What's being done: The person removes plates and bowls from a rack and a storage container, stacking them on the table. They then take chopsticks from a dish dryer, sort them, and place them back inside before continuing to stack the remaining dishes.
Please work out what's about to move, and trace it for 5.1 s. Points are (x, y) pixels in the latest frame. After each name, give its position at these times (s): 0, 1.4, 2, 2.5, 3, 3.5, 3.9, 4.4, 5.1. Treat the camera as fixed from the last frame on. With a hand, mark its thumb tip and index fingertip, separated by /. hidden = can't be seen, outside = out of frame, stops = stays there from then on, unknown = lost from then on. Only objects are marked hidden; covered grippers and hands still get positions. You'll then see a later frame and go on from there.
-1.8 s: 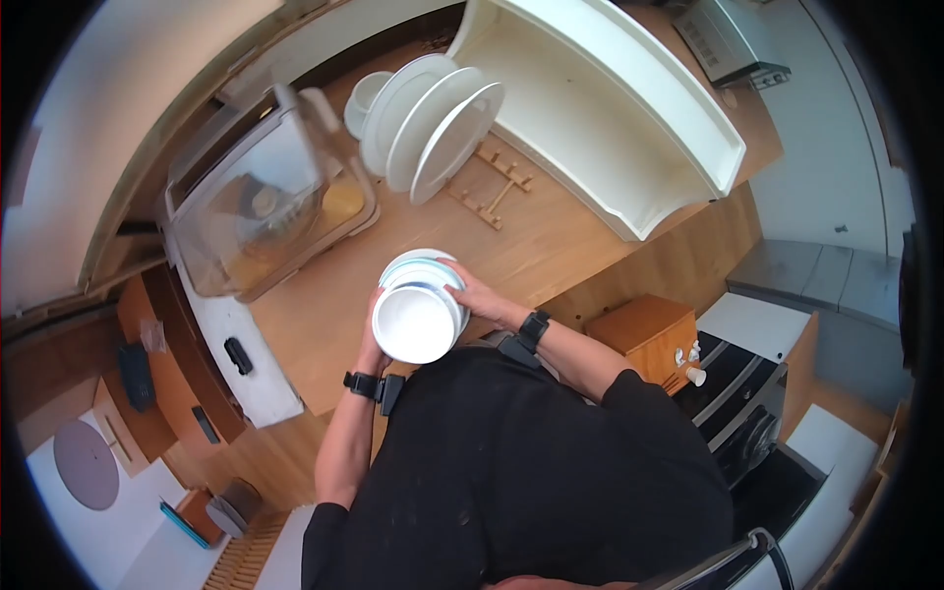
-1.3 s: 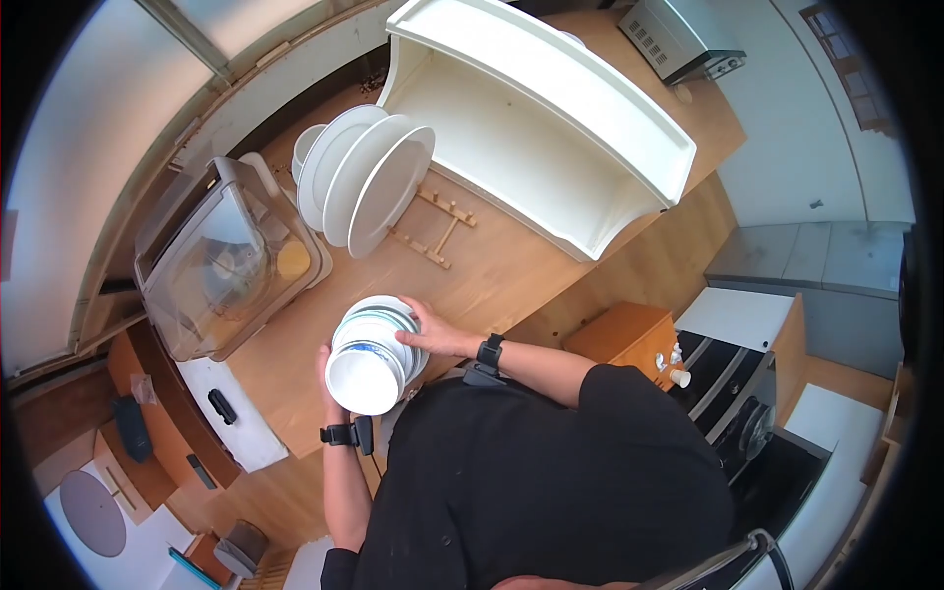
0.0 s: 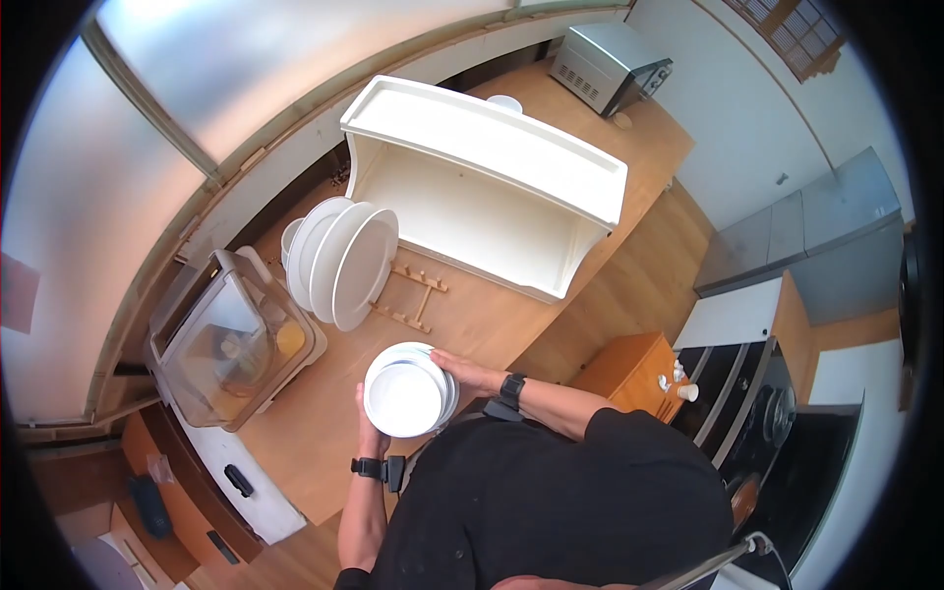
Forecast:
stack of small white bowls: (404, 397) (489, 230) (500, 238) (497, 235) (490, 227) (476, 224) (481, 235) (479, 231) (492, 241)
stack of white plates and wide bowls: (415, 354) (462, 194) (466, 197) (460, 193) (451, 185) (440, 186) (452, 195) (454, 198) (465, 201)
left hand: (357, 386)/(386, 374) (442, 233)/(460, 230) (457, 244)/(476, 239) (457, 242)/(479, 230) (439, 212)/(466, 204) (438, 231)/(457, 214) (462, 247)/(475, 238) (475, 233)/(489, 230) (495, 244)/(501, 237)
right hand: (432, 354)/(417, 356) (517, 172)/(513, 179) (520, 174)/(518, 180) (507, 171)/(506, 176) (496, 169)/(497, 174) (482, 166)/(485, 170) (493, 171)/(495, 174) (502, 174)/(503, 177) (512, 179)/(514, 181)

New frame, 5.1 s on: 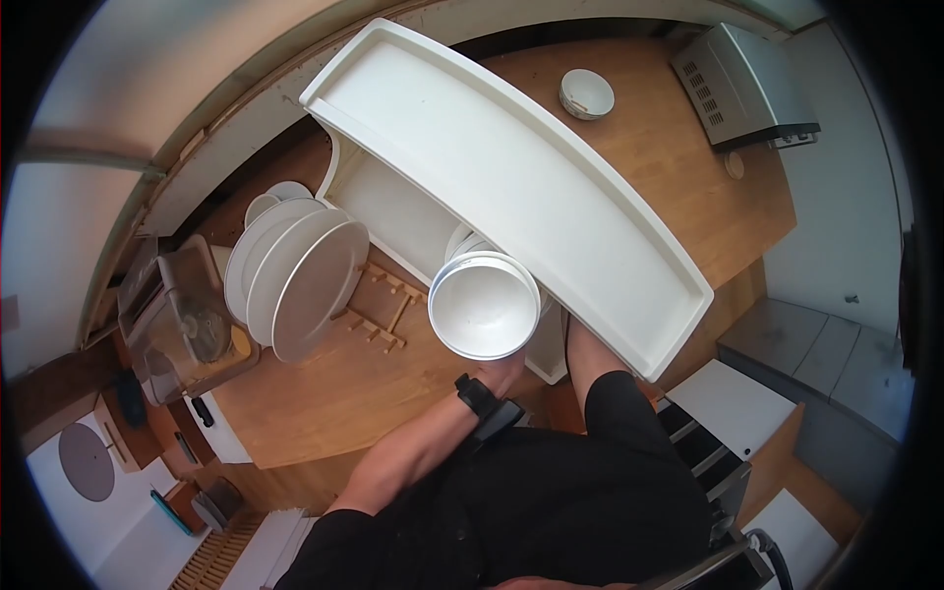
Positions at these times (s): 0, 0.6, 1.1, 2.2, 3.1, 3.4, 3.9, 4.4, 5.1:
stack of small white bowls: (484, 305) (473, 302) (483, 304) (484, 295) (480, 302) (484, 300) (481, 309) (467, 320) (374, 283)
stack of white plates and wide bowls: (466, 242) (465, 243) (470, 245) (505, 258) stops
left hand: (485, 314)/(501, 299) (467, 308)/(495, 300) (459, 290)/(454, 255) (460, 309)/(470, 275) (460, 322)/(468, 287) (464, 312)/(463, 269) (462, 321)/(472, 280) (445, 330)/(451, 281) (372, 310)/(378, 271)
right hand: (547, 226)/(554, 217) (541, 227)/(549, 218) (551, 222)/(558, 214) (542, 270)/(540, 254) (535, 305)/(499, 292) (541, 321)/(516, 294) (506, 352)/(533, 304) (472, 350)/(527, 310) (400, 305)/(429, 250)

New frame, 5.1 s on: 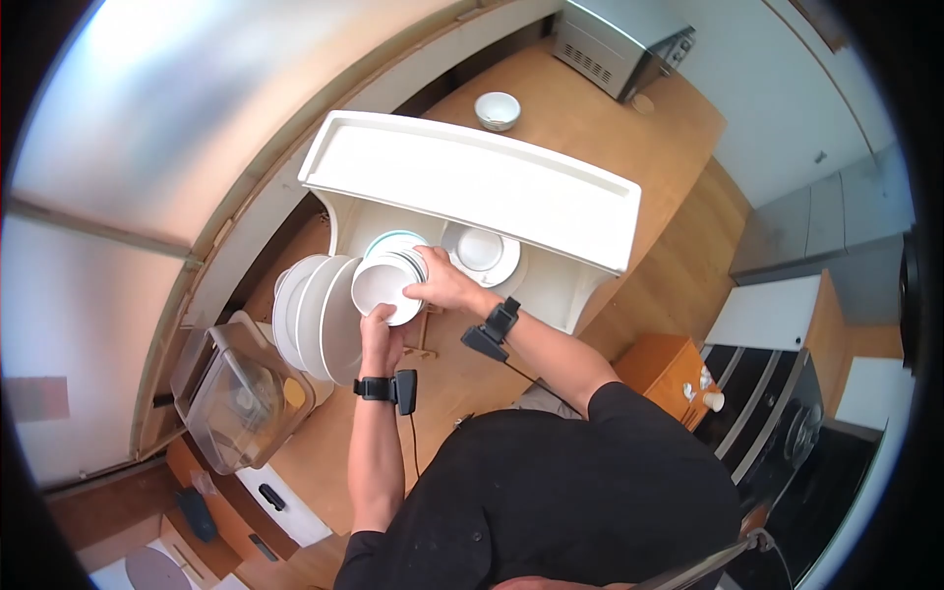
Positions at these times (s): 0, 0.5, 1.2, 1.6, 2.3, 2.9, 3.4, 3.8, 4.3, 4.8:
stack of small white bowls: (388, 285) (380, 243) (390, 228) stops
left hand: (393, 307)/(390, 282) (396, 258)/(394, 244) (403, 243)/(394, 250) (416, 264)/(413, 265) (368, 480)/(367, 471) (348, 489)/(347, 481) (205, 468)/(197, 458) (203, 382)/(199, 369) (208, 375)/(204, 374) (207, 379)/(200, 376)
right hand: (411, 289)/(420, 250) (389, 230)/(385, 222) (398, 233)/(406, 210) (432, 255)/(407, 223) (271, 589)/outside (238, 588)/outside (423, 440)/(429, 430) (410, 433)/(427, 433) (414, 432)/(429, 430) (409, 435)/(427, 439)

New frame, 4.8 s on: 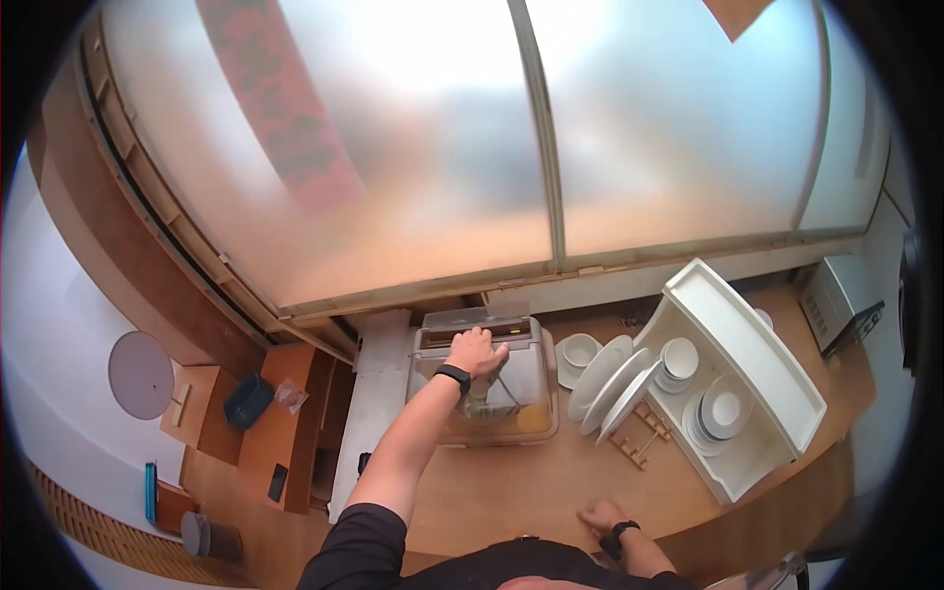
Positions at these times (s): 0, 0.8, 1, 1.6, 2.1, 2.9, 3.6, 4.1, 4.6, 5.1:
bunch of dark chopsticks: (484, 332) (484, 332) hidden hidden hidden (492, 339) (490, 339) (488, 497) (493, 510) (497, 506)
left hand: (506, 346)/(486, 339) (506, 345)/(485, 337) (508, 346)/(486, 338) (513, 351)/(484, 344) (512, 350)/(484, 337) (511, 354)/(486, 343) (498, 353)/(485, 347) (500, 492)/(499, 499) (502, 504)/(509, 508) (503, 500)/(504, 504)
right hand: (581, 514)/(591, 526) (576, 510)/(585, 524) (579, 512)/(586, 525) (581, 509)/(590, 523) (580, 508)/(591, 523) (581, 507)/(592, 521) (580, 507)/(591, 522) (526, 502)/(532, 504) (500, 495)/(499, 500) (519, 495)/(517, 499)

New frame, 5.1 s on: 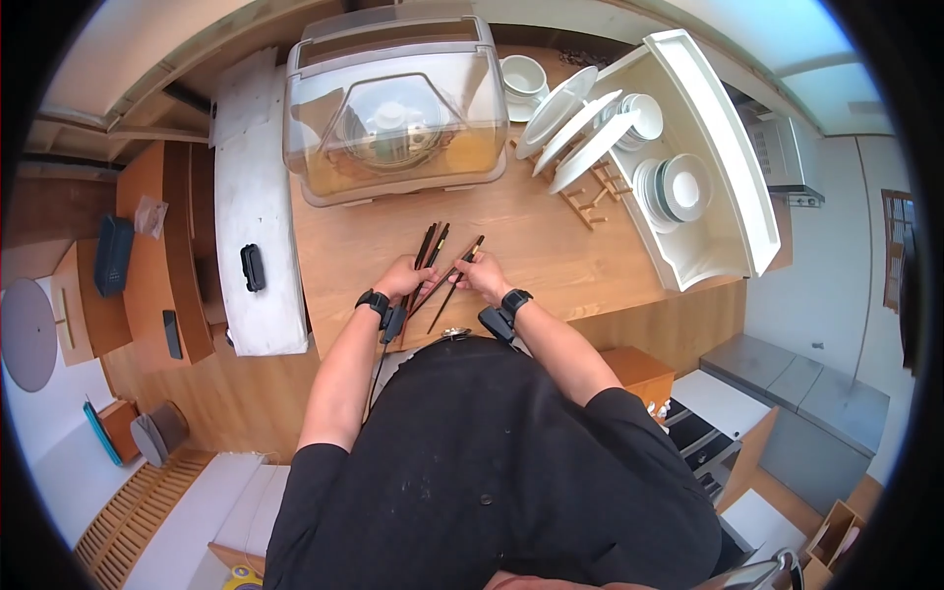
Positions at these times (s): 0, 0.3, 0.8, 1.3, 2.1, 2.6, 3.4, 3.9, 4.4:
bunch of dark chopsticks: (428, 277) (433, 278) (444, 276) (448, 275) (454, 274) (451, 278) (473, 278) hidden hidden
left hand: (435, 268)/(436, 273) (435, 271)/(437, 274) (430, 263)/(433, 265) (426, 255)/(425, 257) (451, 279)/(437, 250) (450, 277)/(450, 268) (475, 285)/(471, 256) (507, 290)/(504, 279) (498, 285)/(488, 282)
right hand: (454, 259)/(452, 264) (473, 258)/(469, 262) (489, 263)/(485, 268) (490, 274)/(487, 280) (491, 275)/(490, 278) (491, 275)/(492, 277) (466, 280)/(473, 279) (445, 285)/(442, 278) (445, 280)/(444, 271)

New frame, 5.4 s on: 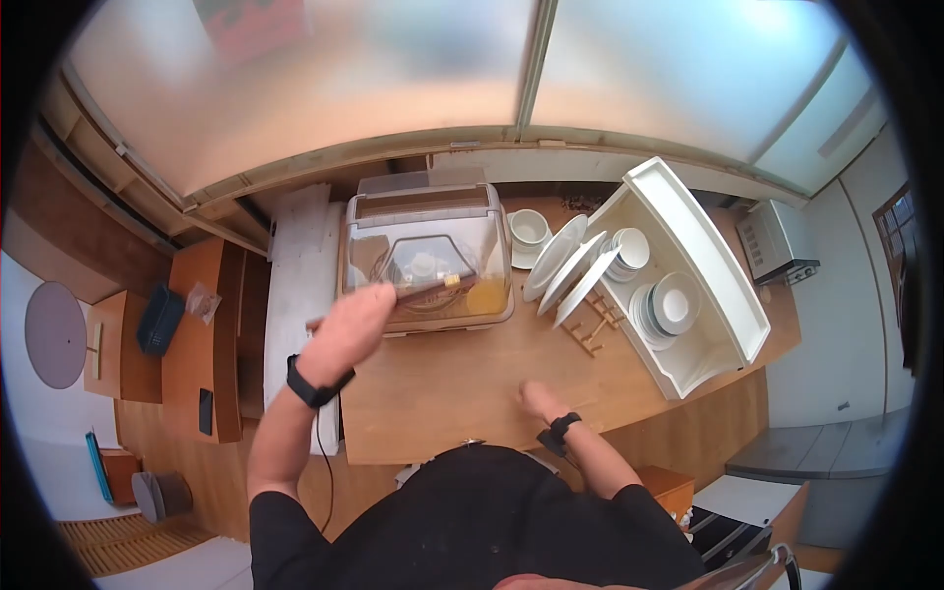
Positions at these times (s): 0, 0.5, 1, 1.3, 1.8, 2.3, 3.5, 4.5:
bunch of dark chopsticks: (398, 296) (415, 195) (430, 199) (443, 202) (440, 203) (434, 203) (420, 205) hidden
left hand: (382, 308)/(382, 304) (413, 201)/(410, 196) (421, 207)/(421, 198) (426, 206)/(428, 199) (407, 208)/(411, 205) (411, 204)/(410, 200) (386, 211)/(389, 205) (601, 285)/(583, 289)
right hand: (512, 392)/(526, 397) (513, 390)/(524, 417) (514, 392)/(522, 416) (517, 392)/(524, 418) (521, 395)/(527, 420) (519, 394)/(525, 417) (513, 392)/(519, 416) (529, 404)/(533, 421)

